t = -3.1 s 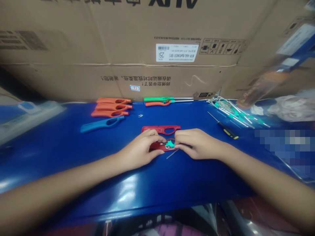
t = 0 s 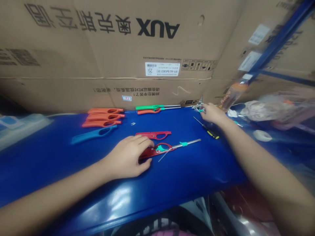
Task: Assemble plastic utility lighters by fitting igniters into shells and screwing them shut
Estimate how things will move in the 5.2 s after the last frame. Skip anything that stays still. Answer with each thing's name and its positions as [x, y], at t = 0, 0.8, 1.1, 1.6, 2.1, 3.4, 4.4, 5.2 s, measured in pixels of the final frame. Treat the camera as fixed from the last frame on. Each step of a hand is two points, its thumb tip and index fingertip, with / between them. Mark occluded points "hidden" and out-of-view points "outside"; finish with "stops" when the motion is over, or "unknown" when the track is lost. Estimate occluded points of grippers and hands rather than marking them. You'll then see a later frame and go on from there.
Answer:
red lighter shell half with green trigger: [154, 151] [161, 145] [163, 147] [160, 147] stops
small clear gas tank: hidden [180, 124] [165, 136] [154, 138] [153, 138] [154, 141] stops
left hand: [150, 159]/[153, 151] [161, 144]/[164, 134] [169, 142]/[172, 136] [156, 140]/[156, 136] [156, 140]/[157, 135] [158, 143]/[160, 139] [157, 144]/[161, 140] [158, 146]/[162, 140]
right hand: [200, 114]/[199, 111] [179, 116]/[182, 113] [168, 135]/[169, 130] [171, 153]/[168, 144] [167, 143]/[169, 144] [166, 141]/[165, 143] [166, 141]/[166, 144] [167, 141]/[167, 145]

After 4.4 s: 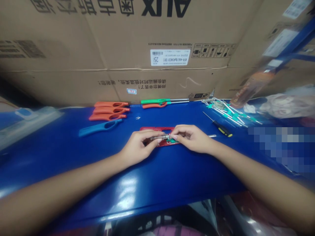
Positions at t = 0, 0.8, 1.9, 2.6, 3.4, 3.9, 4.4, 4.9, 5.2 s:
small clear gas tank: [158, 138] [159, 139] [163, 138] [162, 138] [163, 139] [164, 138] [164, 139] [157, 145] [156, 144]
left hand: [162, 140]/[166, 136] [163, 142]/[167, 136] [164, 141]/[168, 137] [164, 141]/[168, 137] [165, 142]/[170, 138] [164, 142]/[169, 137] [165, 142]/[170, 137] [159, 146]/[164, 143] [158, 145]/[162, 143]

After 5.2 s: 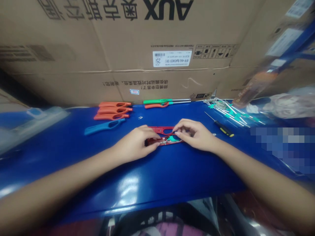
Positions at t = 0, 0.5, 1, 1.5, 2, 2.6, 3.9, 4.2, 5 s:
left hand: [160, 144]/[163, 142] [158, 144]/[163, 142] [156, 144]/[161, 143] [155, 145]/[159, 143] [163, 148]/[172, 142] [163, 146]/[172, 143] [163, 148]/[169, 143] [157, 146]/[160, 145] [158, 145]/[158, 143]
right hand: [176, 134]/[174, 134] [178, 140]/[177, 142] [179, 140]/[178, 143] [182, 139]/[180, 141] [181, 139]/[180, 142] [187, 142]/[180, 142] [178, 143]/[171, 143] [176, 151]/[163, 143] [179, 161]/[164, 144]

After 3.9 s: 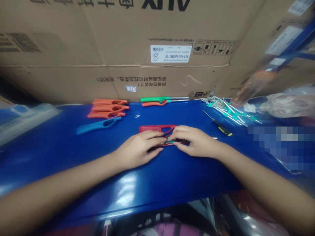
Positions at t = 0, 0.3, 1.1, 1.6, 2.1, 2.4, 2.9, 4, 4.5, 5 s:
red lighter shell cover half: [158, 128] [158, 128] [158, 128] [158, 128] [158, 128] [159, 129] [163, 128] [160, 139] stops
metal nozzle tube with green collar: [199, 140] hidden hidden hidden [189, 141] [189, 141] [189, 141] hidden hidden hidden
left hand: [161, 148]/[168, 143] [155, 146]/[158, 144] [155, 145]/[156, 143] [155, 146]/[155, 144] [153, 140]/[155, 136] [144, 133]/[153, 130] [146, 130]/[156, 130] [155, 147]/[159, 138] stops
right hand: [176, 143]/[169, 143] [175, 151]/[161, 143] [177, 161]/[162, 144] [178, 159]/[163, 141] [184, 130]/[170, 128] [182, 129]/[174, 130] [177, 130]/[178, 130] [172, 144]/[167, 136] stops

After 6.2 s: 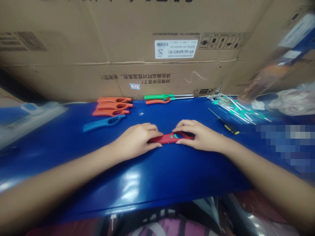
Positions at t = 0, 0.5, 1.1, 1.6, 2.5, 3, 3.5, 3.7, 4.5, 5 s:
red lighter shell half with green trigger: [165, 142] [165, 143] [166, 141] [167, 139] [168, 135] [168, 137] [170, 129] [170, 130] [169, 138] [164, 136]
red lighter shell cover half: [165, 138] [165, 139] [166, 138] [166, 136] [168, 132] [168, 134] [171, 126] [170, 127] [170, 134] [164, 132]
left hand: [160, 144]/[162, 139] [159, 144]/[161, 139] [158, 143]/[160, 137] [162, 141]/[163, 134] [162, 139]/[167, 132] [163, 140]/[167, 134] [160, 132]/[162, 126] [159, 133]/[162, 127] [164, 141]/[167, 133] [165, 133]/[163, 137]
right hand: [177, 143]/[171, 134] [177, 143]/[172, 135] [179, 143]/[171, 134] [180, 141]/[172, 137] [183, 136]/[175, 131] [180, 138]/[174, 134] [186, 131]/[183, 130] [186, 132]/[183, 131] [178, 141]/[177, 137] [181, 135]/[181, 132]

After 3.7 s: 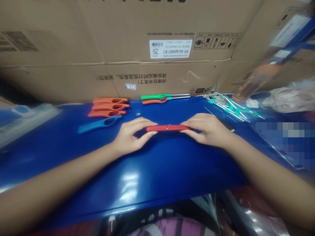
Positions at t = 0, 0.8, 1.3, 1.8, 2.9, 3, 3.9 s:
red lighter shell half with green trigger: [166, 130] [166, 137] [161, 136] [164, 139] [166, 127] [167, 125] [165, 135]
red lighter shell cover half: [166, 127] [166, 134] [161, 132] [164, 137] [166, 123] [167, 122] [165, 132]
left hand: [155, 133]/[158, 127] [160, 140]/[164, 133] [161, 133]/[160, 137] [165, 144]/[169, 136] [161, 131]/[160, 124] [159, 129]/[159, 123] [162, 139]/[161, 131]
right hand: [182, 131]/[180, 130] [175, 140]/[174, 136] [177, 134]/[177, 131] [176, 139]/[171, 135] [184, 126]/[181, 127] [185, 124]/[183, 124] [175, 141]/[178, 131]

